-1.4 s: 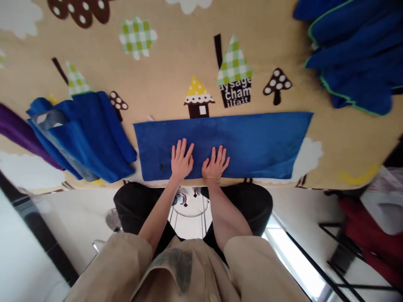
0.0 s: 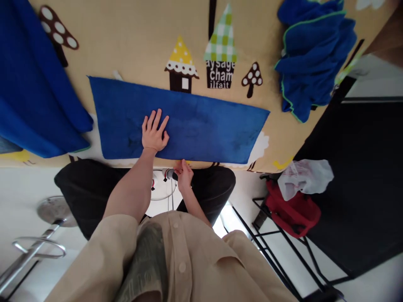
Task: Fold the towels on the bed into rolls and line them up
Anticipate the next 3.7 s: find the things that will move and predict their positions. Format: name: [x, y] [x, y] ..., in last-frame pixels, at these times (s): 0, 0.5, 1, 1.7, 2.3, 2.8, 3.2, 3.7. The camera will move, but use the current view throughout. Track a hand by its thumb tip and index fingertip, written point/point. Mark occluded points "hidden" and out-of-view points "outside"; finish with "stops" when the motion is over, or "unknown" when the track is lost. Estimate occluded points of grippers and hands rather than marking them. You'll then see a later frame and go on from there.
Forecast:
blue towel: [179, 126] [188, 130] [189, 130] [197, 188] hidden hidden outside hidden
left hand: [167, 134]/[167, 117] [196, 107]/[199, 96] [200, 99]/[200, 91] [222, 66]/[201, 60] unknown
right hand: [181, 161]/[179, 163] [183, 159]/[183, 161] [184, 160]/[183, 159] [263, 220]/[248, 211] unknown

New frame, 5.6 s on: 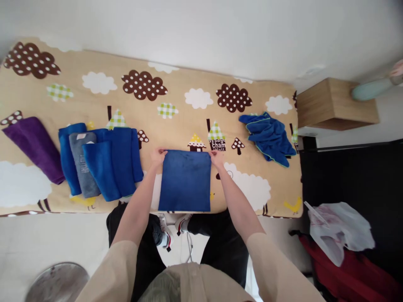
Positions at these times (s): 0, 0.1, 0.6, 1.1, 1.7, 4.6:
blue towel: [186, 180] [186, 178] [188, 176] [188, 176] [186, 182] [185, 190]
left hand: [167, 151]/[166, 150] [166, 150]/[165, 149] [177, 170]/[175, 158] [184, 198]/[187, 187] [162, 209]/[159, 208] [161, 209]/[160, 209]
right hand: [209, 151]/[209, 153] [210, 150]/[209, 151] [202, 168]/[203, 158] [192, 191]/[192, 180] [207, 207]/[208, 211] [206, 210]/[206, 209]

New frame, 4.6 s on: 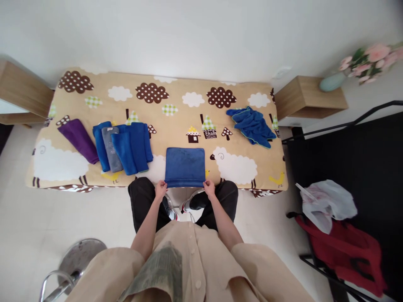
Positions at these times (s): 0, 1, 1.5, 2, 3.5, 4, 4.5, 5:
left hand: [168, 182]/[166, 182] [165, 180]/[165, 181] [166, 178]/[165, 180] [169, 182]/[171, 179] [166, 177]/[166, 179] [166, 176]/[166, 178] [170, 180]/[173, 174] [169, 176]/[176, 171]
right hand: [202, 180]/[203, 181] [205, 179]/[205, 180] [205, 176]/[205, 179] [204, 182]/[202, 176] [205, 175]/[206, 177] [205, 175]/[205, 176] [202, 181]/[198, 176] [205, 174]/[199, 170]

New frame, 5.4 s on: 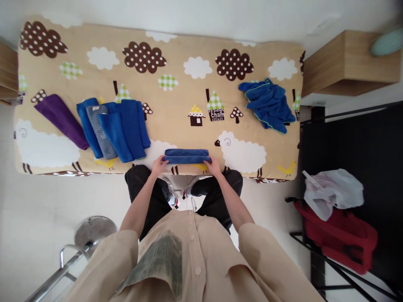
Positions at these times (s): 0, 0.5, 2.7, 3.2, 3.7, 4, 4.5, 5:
blue towel: [186, 156] [187, 156] [150, 150] [158, 141] [156, 125] [157, 121] [147, 126] [147, 126]
blue towel with green trim: [269, 105] [269, 105] [269, 105] [269, 105] [269, 105] [269, 105] [269, 105] [247, 118]
left hand: [167, 161]/[168, 157] [166, 156]/[166, 153] [148, 152]/[152, 144] [147, 151]/[109, 130] [170, 141]/[174, 135] [166, 124]/[168, 118] [166, 138]/[169, 123] [181, 182]/[187, 172]

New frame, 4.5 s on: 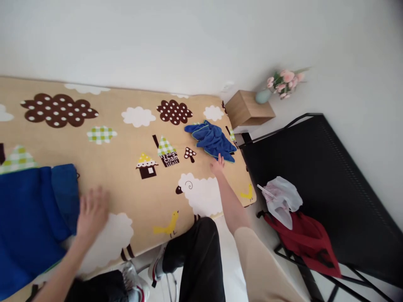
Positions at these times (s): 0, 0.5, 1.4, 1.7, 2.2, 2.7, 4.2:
blue towel with green trim: [213, 140] [202, 164] outside outside outside [182, 203] [175, 200]
left hand: [106, 213]/[109, 192] [137, 290]/[143, 272] outside outside unknown
right hand: [212, 164]/[211, 159] [189, 210]/[185, 214] unknown

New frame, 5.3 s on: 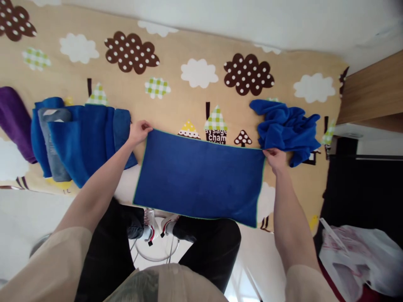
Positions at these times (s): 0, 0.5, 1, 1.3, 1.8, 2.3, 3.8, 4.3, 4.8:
blue towel with green trim: [200, 176] [199, 170] [199, 170] [199, 170] [198, 172] [198, 172] [197, 191] [160, 256] hidden
left hand: [152, 128]/[150, 128] [160, 143]/[158, 133] [160, 174]/[162, 161] [142, 192]/[139, 179] [137, 194]/[134, 195] [154, 179]/[158, 177] [207, 119]/[210, 122] outside unknown
right hand: [262, 149]/[263, 149] [230, 151]/[233, 141] [237, 177]/[240, 167] [260, 201]/[262, 192] [254, 216]/[254, 222] [223, 219]/[224, 219] [210, 251]/[215, 252] outside/[359, 295] unknown

